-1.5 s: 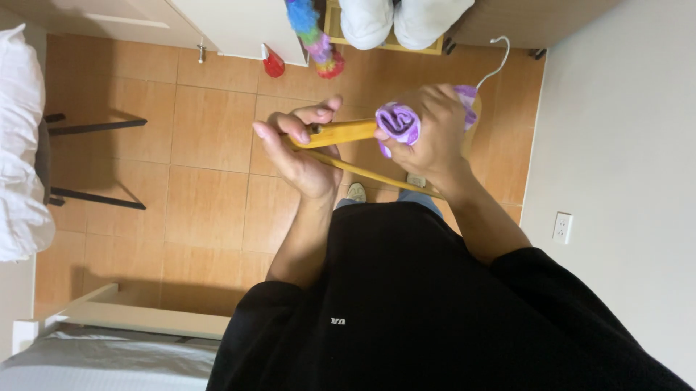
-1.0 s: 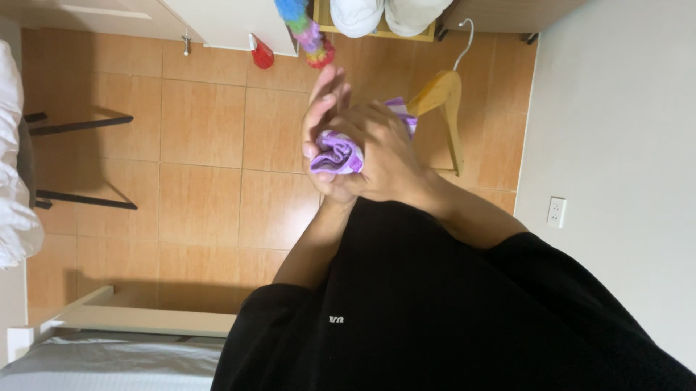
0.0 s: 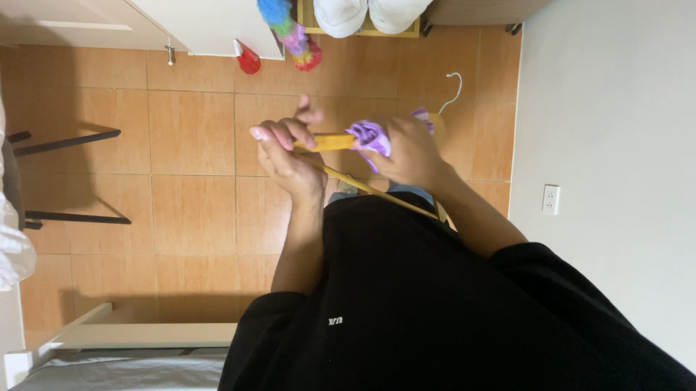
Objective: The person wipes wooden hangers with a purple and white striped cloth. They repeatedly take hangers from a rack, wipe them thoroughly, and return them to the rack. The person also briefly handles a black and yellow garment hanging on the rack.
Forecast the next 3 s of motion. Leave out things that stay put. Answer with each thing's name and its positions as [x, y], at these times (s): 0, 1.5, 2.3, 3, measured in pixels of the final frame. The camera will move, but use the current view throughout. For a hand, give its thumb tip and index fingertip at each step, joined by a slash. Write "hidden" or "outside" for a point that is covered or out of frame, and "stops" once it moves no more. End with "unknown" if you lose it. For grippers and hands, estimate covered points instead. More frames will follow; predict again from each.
wooden hanger with metal hook: [433, 130] [430, 136] [484, 83] [529, 41]
purple and white striped cloth: [372, 138] [489, 96] [507, 70] [604, 65]
left hand: [254, 134]/[292, 143] [364, 144]/[342, 124] [493, 87]/[486, 78] outside
right hand: [353, 148]/[360, 134] [472, 83]/[473, 89] [492, 75]/[506, 56] [581, 66]/[599, 61]

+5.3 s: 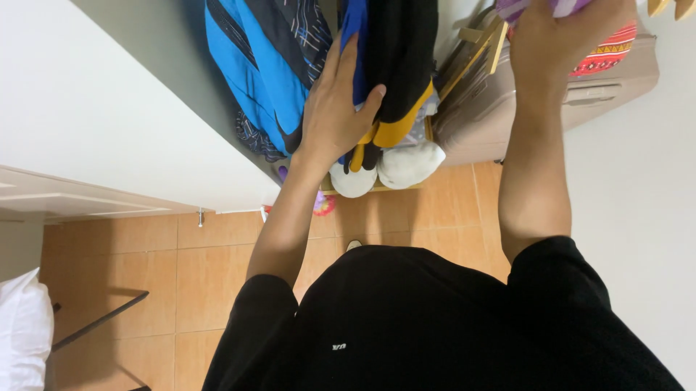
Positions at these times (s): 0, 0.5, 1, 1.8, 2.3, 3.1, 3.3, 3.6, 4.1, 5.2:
purple and white striped cloth: hidden [532, 31] [480, 163] [499, 171] [469, 184] [434, 198] [433, 186] [434, 166] [418, 90] [601, 25]
black and yellow garment: [402, 65] [402, 65] [402, 65] [439, 89] [416, 87] [376, 103] [377, 98] [386, 122] [379, 174] [441, 253]
left hand: [379, 90]/[352, 33] [398, 68]/[389, 27] unknown

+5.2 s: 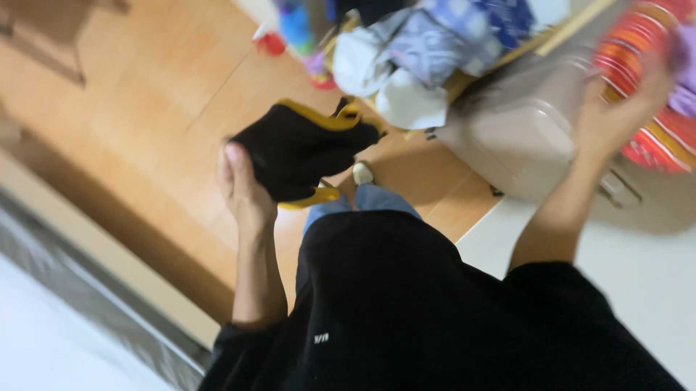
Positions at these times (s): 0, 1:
black and yellow garment: [302, 150] outside
left hand: [226, 149]/[250, 148] outside
right hand: [584, 81]/[627, 63] [190, 304]/[181, 289]

